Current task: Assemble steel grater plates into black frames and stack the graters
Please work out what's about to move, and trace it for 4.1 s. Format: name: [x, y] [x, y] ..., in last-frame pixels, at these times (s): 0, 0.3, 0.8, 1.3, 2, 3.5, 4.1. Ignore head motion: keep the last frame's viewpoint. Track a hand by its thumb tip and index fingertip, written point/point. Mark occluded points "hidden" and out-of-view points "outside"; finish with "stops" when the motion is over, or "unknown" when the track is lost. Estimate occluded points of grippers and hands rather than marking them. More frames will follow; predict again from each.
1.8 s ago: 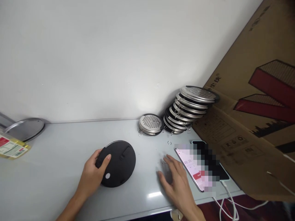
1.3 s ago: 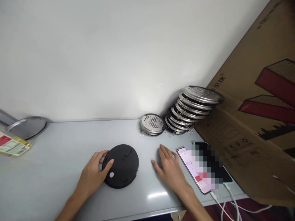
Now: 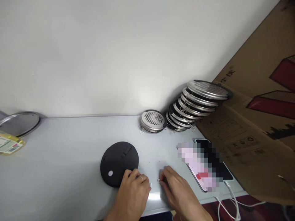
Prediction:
small metal ring: [150, 184] [150, 187] [149, 183] [146, 186] [145, 195] [143, 206] [140, 203]
small metal hook: [159, 180] [158, 180] [151, 186] [148, 186] [147, 194] [144, 200] [142, 200]
left hand: [146, 184]/[149, 190] [147, 186]/[152, 182] [143, 180]/[145, 184] [140, 185]/[144, 189] [144, 195]/[143, 207] [139, 201]/[140, 209] [136, 200]/[136, 209]
right hand: [165, 180]/[161, 183] [163, 180]/[162, 184] [153, 187]/[153, 195] [152, 187]/[148, 191] [151, 196]/[148, 202] [146, 197]/[144, 200] [145, 199]/[143, 202]

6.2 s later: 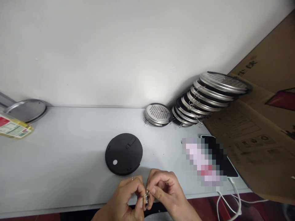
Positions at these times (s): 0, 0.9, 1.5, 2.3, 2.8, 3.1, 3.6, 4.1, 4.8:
small metal ring: [146, 198] [149, 197] [145, 182] [140, 182] [139, 183] [141, 185] [141, 184] [145, 180] [153, 157]
small metal hook: [148, 193] [151, 196] [146, 185] [142, 184] [142, 186] [143, 185] [145, 186] [147, 181] [155, 164]
left hand: [146, 197]/[143, 205] [147, 195]/[144, 202] [146, 191]/[148, 178] [140, 184]/[137, 194] [135, 185]/[134, 196] [136, 188]/[137, 196] [136, 188]/[138, 192] [140, 182]/[142, 187] [136, 162]/[137, 145]
right hand: [149, 188]/[148, 193] [151, 192]/[150, 194] [152, 185]/[146, 179] [147, 188]/[140, 186] [145, 186]/[141, 189] [146, 182]/[143, 185] [146, 182]/[144, 186] [143, 185]/[140, 182] [153, 160]/[151, 160]

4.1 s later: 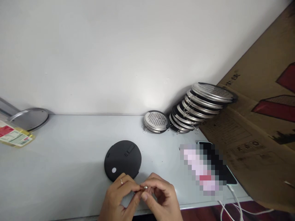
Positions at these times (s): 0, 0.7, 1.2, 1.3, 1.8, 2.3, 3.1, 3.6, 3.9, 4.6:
round steel grater with black back: [123, 161] [123, 161] [124, 180] [124, 184] [124, 185] [126, 185] [125, 184] [126, 184] stops
small metal ring: [144, 188] [152, 164] [150, 157] [147, 156] [130, 156] [131, 156] [131, 156] [132, 156] [132, 156] [137, 155]
small metal hook: [146, 188] [153, 171] hidden hidden hidden hidden hidden hidden hidden [139, 151]
left hand: [139, 189]/[141, 195] [135, 170]/[136, 152] [128, 175]/[128, 158] [127, 179]/[128, 161] [125, 157]/[130, 154] [126, 157]/[130, 159] [125, 158]/[129, 158] [126, 158]/[130, 160] [126, 158]/[129, 161] [127, 159]/[134, 159]
right hand: [142, 193]/[139, 189] [152, 167]/[149, 167] [151, 158]/[153, 160] [148, 158]/[148, 159] [136, 158]/[129, 157] [137, 159]/[129, 159] [138, 160]/[129, 156] [138, 160]/[129, 158] [137, 161]/[130, 160] [142, 153]/[139, 150]

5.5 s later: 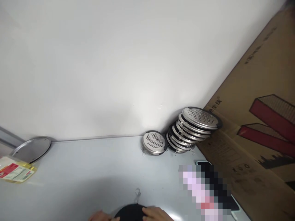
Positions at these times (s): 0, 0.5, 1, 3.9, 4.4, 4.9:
round steel grater with black back: [149, 164] [156, 143] [156, 141] stops
small metal ring: [142, 163] [144, 152] hidden hidden hidden hidden
small metal hook: [140, 161] [140, 152] hidden hidden hidden hidden
perforated steel grater plate: [201, 117] [201, 117] [201, 117] [201, 117] [202, 118] [182, 135]
round black plastic frame: [205, 117] [205, 117] [205, 117] [205, 117] [206, 118] [188, 132]

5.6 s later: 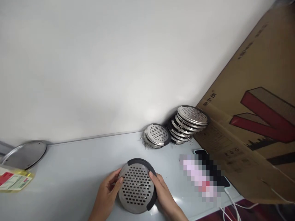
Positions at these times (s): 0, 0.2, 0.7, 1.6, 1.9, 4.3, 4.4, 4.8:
perforated steel grater plate: [136, 187] [137, 187] [134, 183] [117, 171] [134, 179] hidden [63, 178] [64, 162]
round black plastic frame: [140, 184] [141, 184] [137, 180] [141, 178] hidden [146, 161] stops
left hand: [123, 178]/[124, 169] [125, 176]/[125, 172] [123, 175]/[121, 180] [102, 172]/[100, 169] [118, 171]/[119, 168] unknown
right hand: [152, 171]/[147, 173] [152, 167]/[147, 174] [148, 162]/[148, 173] [150, 170]/[151, 164] [158, 167]/[150, 160] [170, 169]/[150, 166] [168, 170]/[150, 171] unknown

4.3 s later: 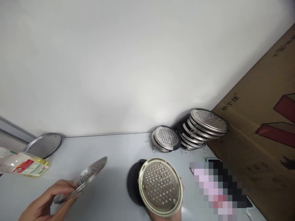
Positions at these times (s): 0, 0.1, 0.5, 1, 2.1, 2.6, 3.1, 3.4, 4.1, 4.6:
perforated steel grater plate: hidden [74, 171] [75, 155] [73, 151] stops
spiked round steel tray: [160, 187] [159, 188] [156, 187] [153, 186] [152, 193] [151, 194] [150, 192] [141, 203] [135, 209] [137, 209]

